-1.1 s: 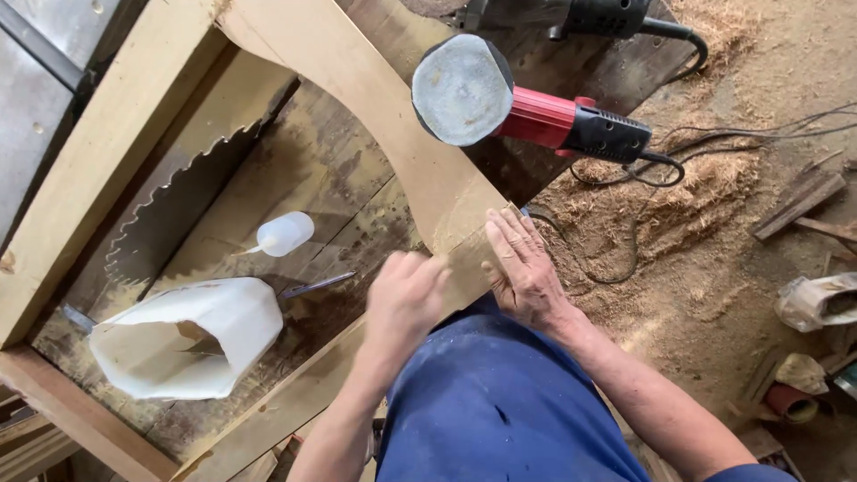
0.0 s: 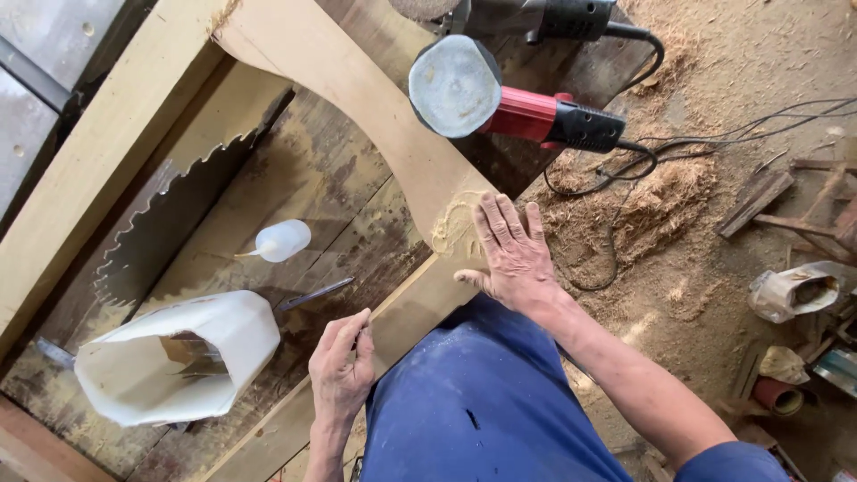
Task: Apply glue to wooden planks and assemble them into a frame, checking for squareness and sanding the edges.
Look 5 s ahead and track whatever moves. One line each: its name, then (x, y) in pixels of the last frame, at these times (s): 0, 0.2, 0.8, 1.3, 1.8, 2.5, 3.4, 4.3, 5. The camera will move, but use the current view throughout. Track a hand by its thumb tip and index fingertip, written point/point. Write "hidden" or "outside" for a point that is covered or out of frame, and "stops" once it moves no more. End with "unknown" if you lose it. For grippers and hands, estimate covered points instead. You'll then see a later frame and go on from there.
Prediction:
left hand: (369, 328)/(370, 309) (422, 306)/(412, 272) (491, 279)/(466, 210) (515, 284)/(507, 212) (500, 263)/(498, 191) (508, 301)/(507, 239) (423, 300)/(391, 263) (515, 266)/(503, 194) (518, 259)/(495, 195)
right hand: (452, 276)/(473, 203) (469, 240)/(488, 172) (487, 204)/(485, 182) (512, 195)/(494, 185) (505, 207)/(493, 183) (486, 211)/(487, 180) (484, 196)/(489, 176) (526, 219)/(495, 183) (526, 191)/(501, 193)

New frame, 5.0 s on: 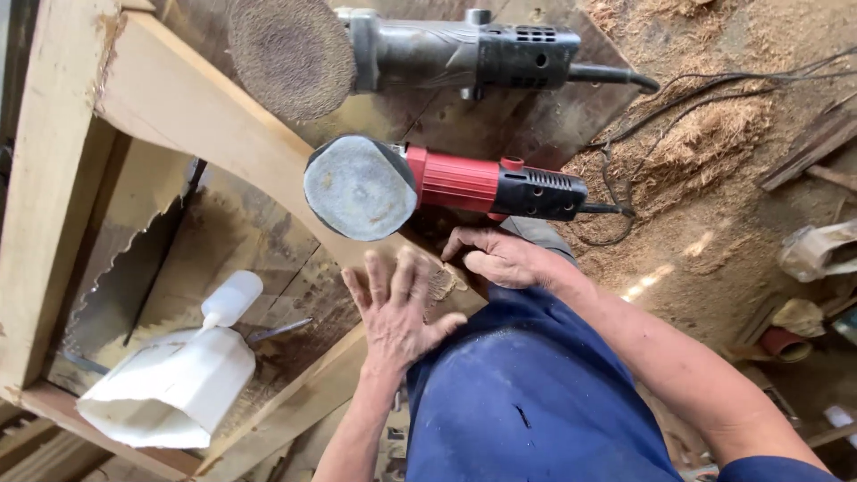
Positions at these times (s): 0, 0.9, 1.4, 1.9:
wooden frame: (208, 281) (208, 281) (217, 319) (232, 291)
left hand: (465, 319)/(438, 262) (449, 321)/(417, 269) (295, 358)/(285, 358) outside
right hand: (471, 258)/(443, 261) (443, 267)/(447, 242) (448, 262)/(453, 245) (476, 244)/(481, 229)

